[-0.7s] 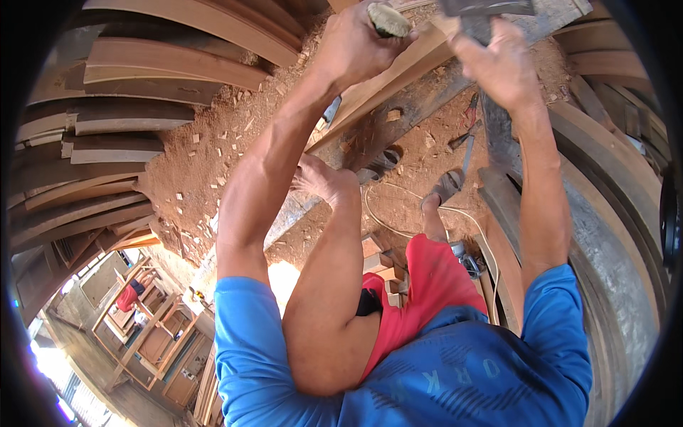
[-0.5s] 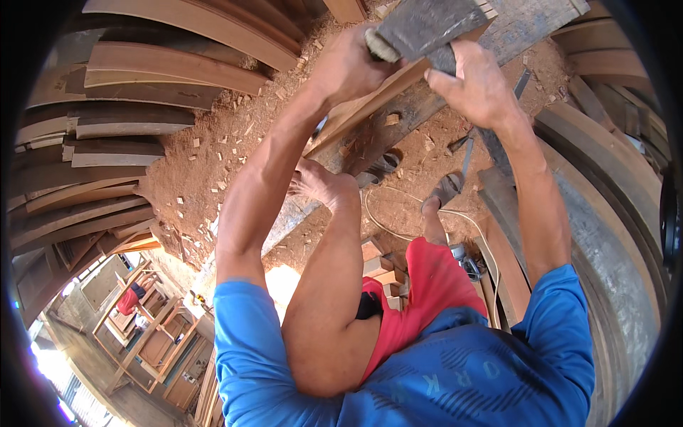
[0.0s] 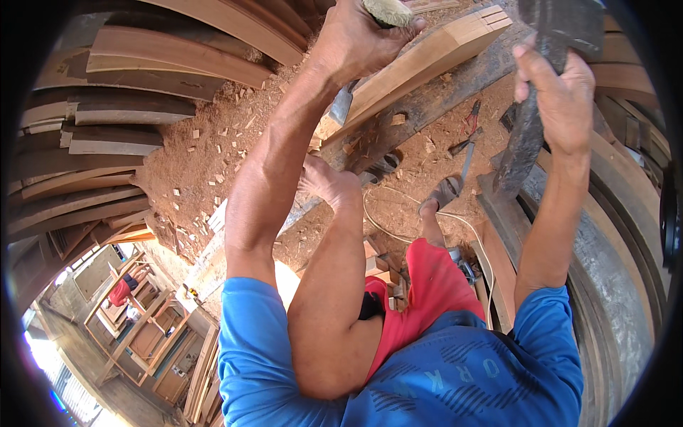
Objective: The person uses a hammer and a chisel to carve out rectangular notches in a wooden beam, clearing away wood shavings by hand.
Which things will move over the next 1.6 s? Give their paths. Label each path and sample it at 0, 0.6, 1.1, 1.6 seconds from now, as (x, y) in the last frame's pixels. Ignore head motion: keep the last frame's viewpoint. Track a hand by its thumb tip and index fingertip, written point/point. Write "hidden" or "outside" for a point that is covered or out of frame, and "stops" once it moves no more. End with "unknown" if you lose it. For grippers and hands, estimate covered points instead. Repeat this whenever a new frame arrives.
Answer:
dark block-headed hammer: (552, 51) (466, 23) (509, 54) (472, 46)
wooden-handled chisel: (384, 14) (391, 24) (411, 27) (396, 41)
left hand: (420, 26)/(404, 22) (420, 39)/(414, 20) (441, 48)/(438, 27) (417, 63)/(405, 47)
right hand: (517, 47)/(520, 48) (453, 39)/(458, 27) (470, 37)/(475, 42) (450, 61)/(457, 63)

